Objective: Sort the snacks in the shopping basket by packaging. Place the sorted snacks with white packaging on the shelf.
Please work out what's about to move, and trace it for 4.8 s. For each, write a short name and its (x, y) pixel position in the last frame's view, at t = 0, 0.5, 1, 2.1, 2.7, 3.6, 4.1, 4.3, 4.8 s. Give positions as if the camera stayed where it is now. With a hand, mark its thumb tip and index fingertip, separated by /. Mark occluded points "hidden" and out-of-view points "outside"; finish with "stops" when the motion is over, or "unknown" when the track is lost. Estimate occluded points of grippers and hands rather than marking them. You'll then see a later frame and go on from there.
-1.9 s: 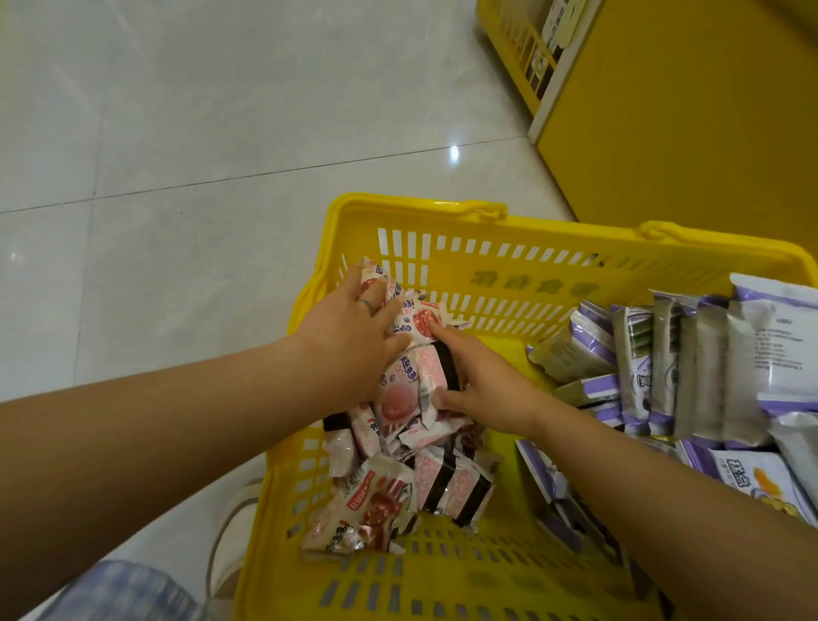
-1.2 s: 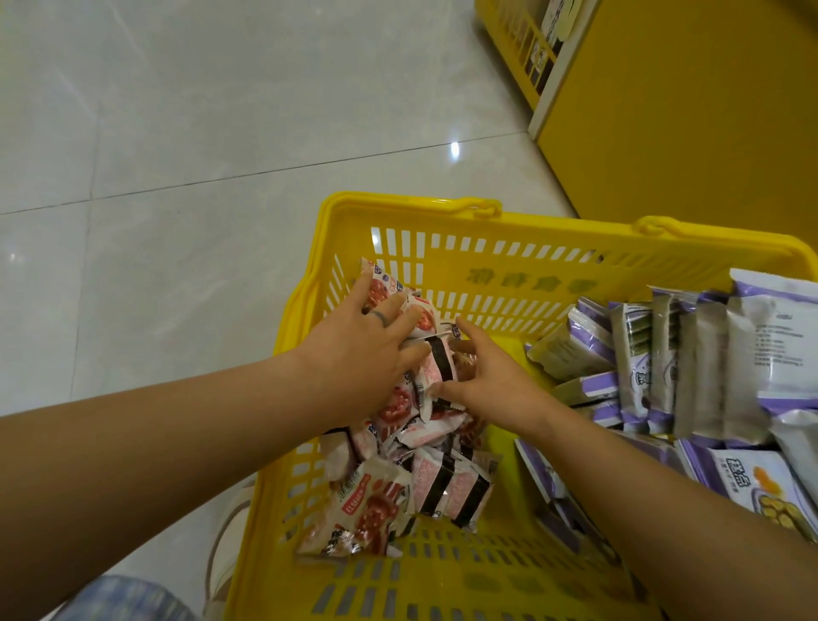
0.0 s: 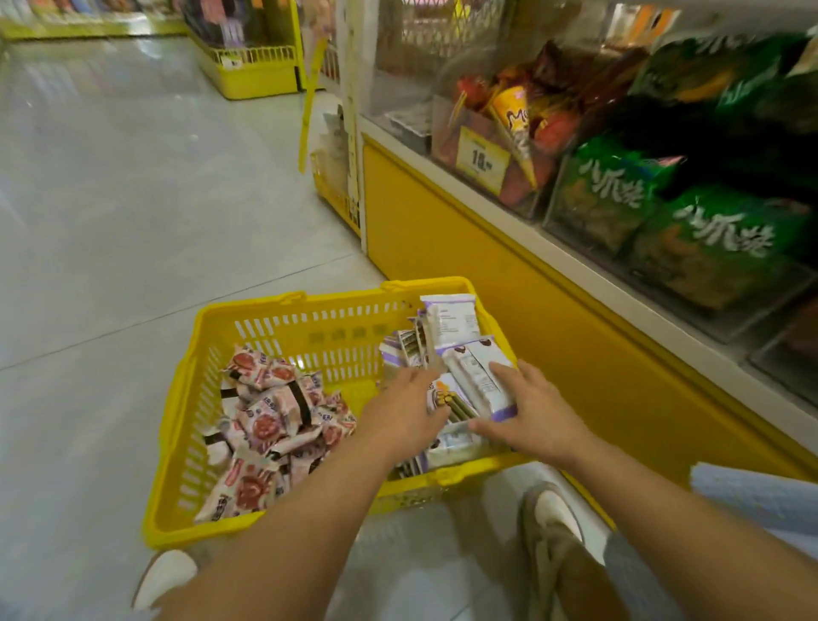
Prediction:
white and purple seaweed roll packet: (454, 397) (480, 396) (397, 227) hidden hidden (428, 171) hidden hidden hidden
white and purple seaweed roll packet: (483, 379) (534, 349) (524, 268) (353, 215) (360, 205) (452, 185) hidden hidden hidden
white and purple seaweed roll packet: (451, 321) (451, 321) (451, 321) (449, 341) (496, 245) (502, 215) (547, 156) (657, 71) hidden
left hand: (449, 403)/(439, 364) (467, 430)/(451, 386) (376, 242)/(362, 227) (345, 199)/(356, 211) (352, 186)/(360, 197) (478, 175)/(431, 94) (558, 180)/(499, 56) (670, 94)/outside unknown
right hand: (464, 422)/(492, 360) (538, 360)/(533, 343) (552, 244)/(516, 275) (430, 333)/(451, 292) (487, 226)/(482, 213) (491, 170)/(458, 193) (559, 95)/(510, 113) (731, 3)/(609, 39) unknown

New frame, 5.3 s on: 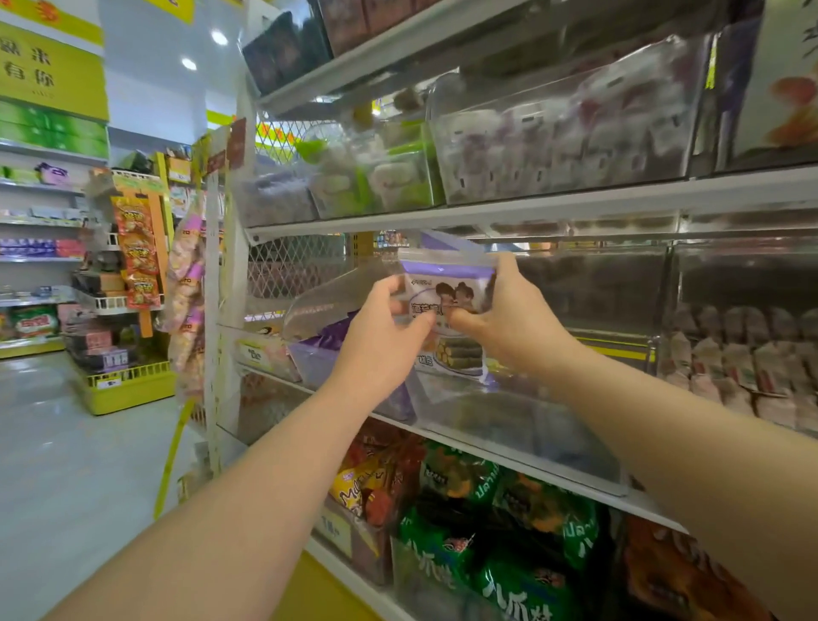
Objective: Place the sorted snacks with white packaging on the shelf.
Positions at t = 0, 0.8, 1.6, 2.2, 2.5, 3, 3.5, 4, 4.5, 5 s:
white and purple seaweed roll packet: (447, 318) (474, 391) (451, 391) (444, 385) (447, 377) (430, 384) stops
left hand: (431, 308)/(415, 283) (445, 359)/(435, 311) (427, 347)/(453, 313) (416, 352)/(430, 333) (385, 349)/(420, 334) (364, 388)/(379, 344) outside outside outside outside
right hand: (441, 309)/(467, 267) (465, 373)/(477, 324) (442, 368)/(459, 314) (452, 362)/(447, 313) (465, 353)/(456, 318) (418, 360)/(404, 324) outside outside outside outside

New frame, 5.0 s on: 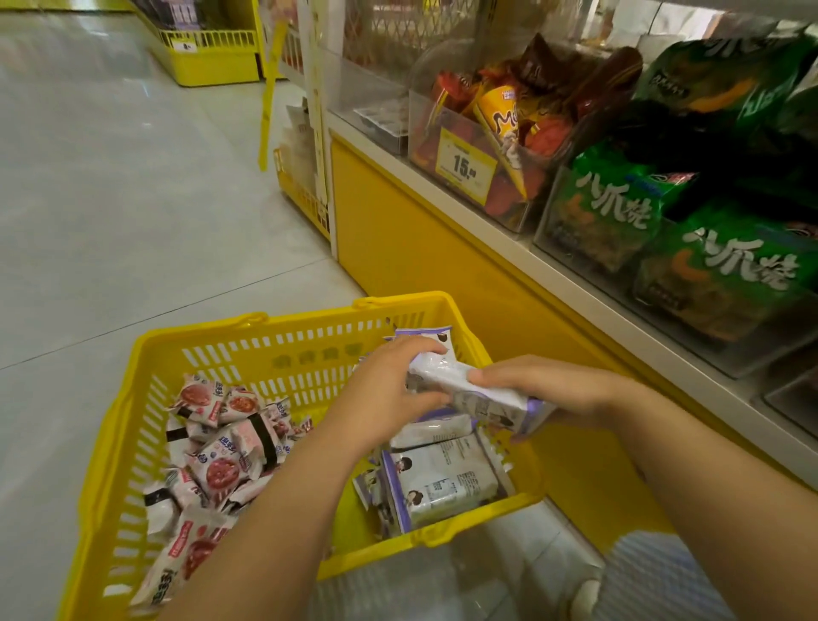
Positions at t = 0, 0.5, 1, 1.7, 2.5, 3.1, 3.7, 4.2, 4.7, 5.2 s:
white and purple seaweed roll packet: (473, 392) (340, 355) (314, 347) hidden hidden hidden hidden hidden hidden hidden
white and purple seaweed roll packet: (432, 430) (419, 434) (428, 399) (396, 353) (330, 319) (458, 152) hidden hidden hidden hidden
white and purple seaweed roll packet: (426, 343) (426, 343) (426, 343) (426, 343) (444, 325) outside hidden hidden hidden hidden
left hand: (453, 397)/(453, 346) (325, 356)/(316, 377) (302, 351)/(281, 338) (385, 352)/(391, 345) (321, 320)/(314, 310) (441, 147)/(412, 115) unknown
right hand: (467, 375)/(454, 399) (433, 427)/(426, 411) (436, 398)/(437, 388) (435, 361)/(428, 338) (448, 322)/(447, 312) (794, 148)/(750, 109) unknown

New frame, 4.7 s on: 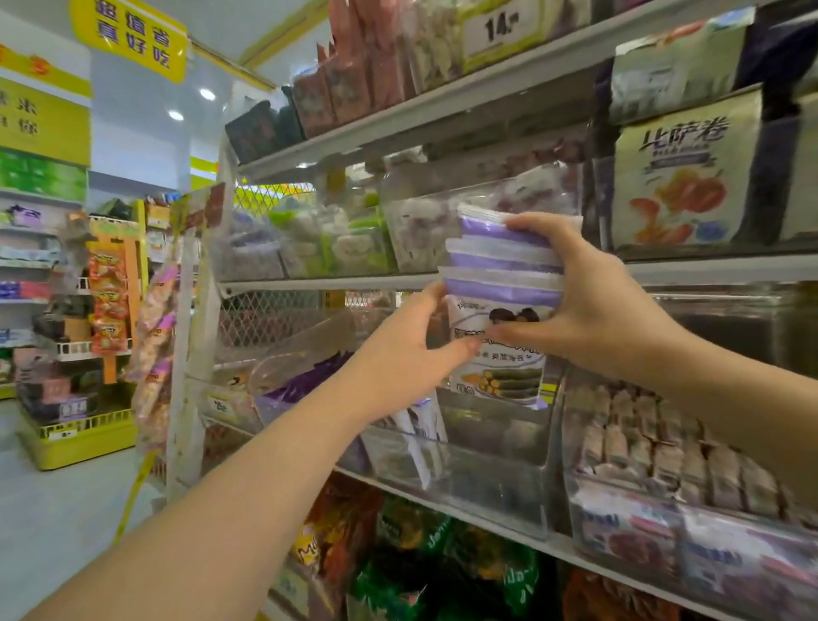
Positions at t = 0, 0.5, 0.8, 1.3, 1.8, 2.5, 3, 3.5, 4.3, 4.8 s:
white and purple seaweed roll packet: (501, 333) (459, 366) (480, 368) (419, 361) (429, 377) (398, 427) hidden hidden hidden hidden
left hand: (489, 334)/(487, 290) (436, 382)/(419, 359) (426, 397)/(414, 391) (412, 403)/(410, 381) (406, 417)/(407, 381) (301, 556)/(304, 508) outside outside outside outside
right hand: (488, 337)/(494, 222) (455, 378)/(427, 315) (471, 374)/(451, 306) (399, 369)/(432, 303) (415, 376)/(431, 365) (320, 543)/(309, 520) outside outside outside outside

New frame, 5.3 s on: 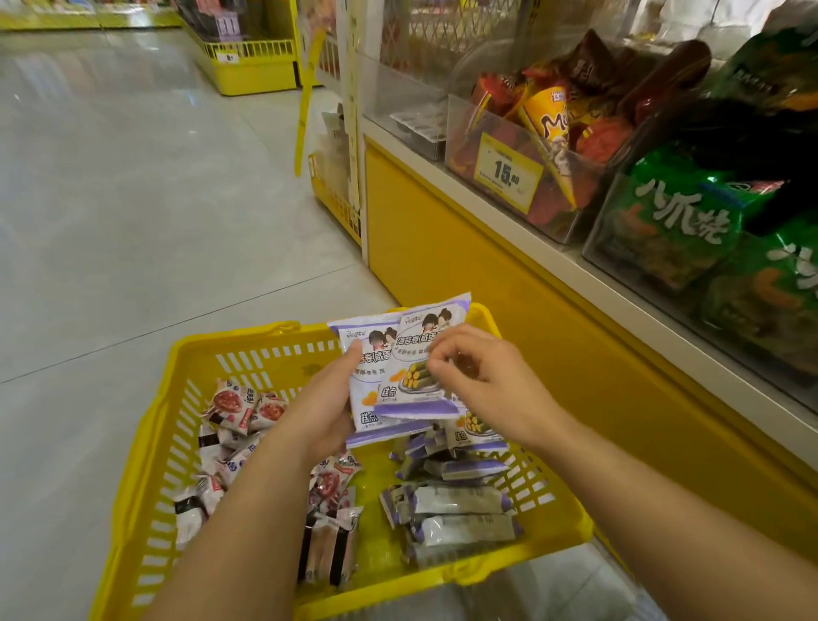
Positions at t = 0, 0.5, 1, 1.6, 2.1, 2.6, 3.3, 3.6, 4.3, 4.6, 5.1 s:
white and purple seaweed roll packet: (371, 382) (326, 356) (318, 370) (312, 372) (324, 356) (307, 380) (323, 278) (445, 4) hidden hidden hidden
white and purple seaweed roll packet: (419, 359) (372, 378) (363, 393) (360, 403) (339, 366) (322, 389) (352, 288) (491, 88) hidden hidden hidden
white and purple seaweed roll packet: (473, 425) (459, 396) (450, 391) (456, 379) (380, 375) (365, 397) (414, 307) (778, 105) hidden hidden hidden
white and purple seaweed roll packet: hidden hidden hidden (408, 351) (408, 351) (424, 378) (559, 305) hidden hidden outside outside
left hand: (363, 344)/(392, 353) (374, 355)/(347, 345) (364, 372)/(327, 362) (354, 383)/(318, 371) (371, 348)/(341, 342) (359, 387)/(303, 374) (401, 299)/(329, 246) (610, 135)/outside unknown
right hand: (433, 362)/(425, 369) (452, 405)/(467, 356) (433, 411)/(469, 363) (456, 387)/(473, 364) (385, 369)/(394, 355) (417, 419)/(453, 389) (560, 265)/(570, 250) outside unknown

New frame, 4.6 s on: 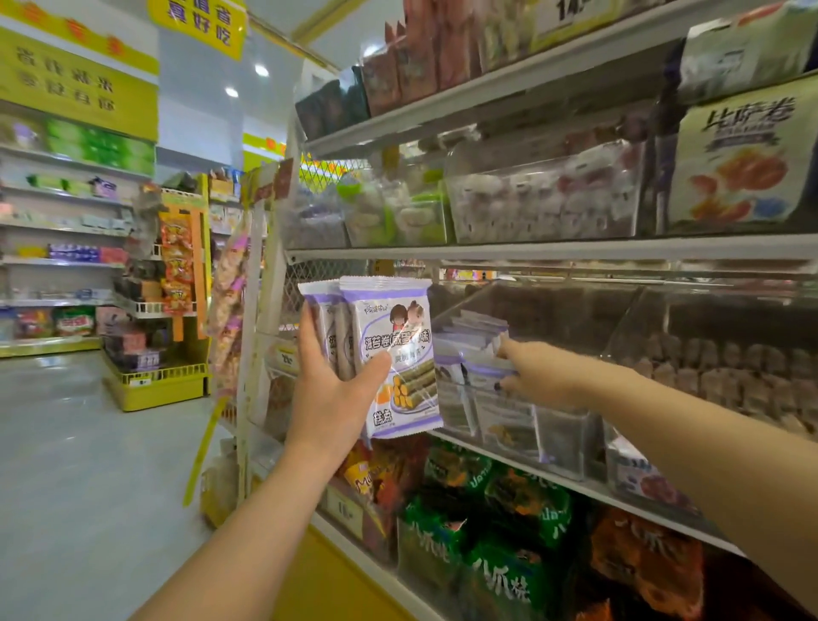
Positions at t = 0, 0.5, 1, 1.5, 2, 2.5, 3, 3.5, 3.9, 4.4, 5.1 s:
white and purple seaweed roll packet: (394, 357) (470, 316) (540, 290) (553, 319) (499, 300) (493, 322) (496, 317) hidden hidden hidden hidden
left hand: (387, 347)/(310, 293) (464, 310)/(428, 252) (531, 300)/(532, 264) (482, 321)/(485, 308) (452, 334)/(464, 334) (450, 336)/(462, 339) (448, 333)/(460, 333) (370, 446)/(383, 437) outside outside outside
right hand: (501, 380)/(497, 356) (497, 290)/(478, 261) (533, 294)/(528, 230) (544, 321)/(554, 276) (493, 312)/(498, 273) (496, 321)/(492, 337) (492, 318)/(501, 335) (411, 436)/(402, 432) outside outside outside

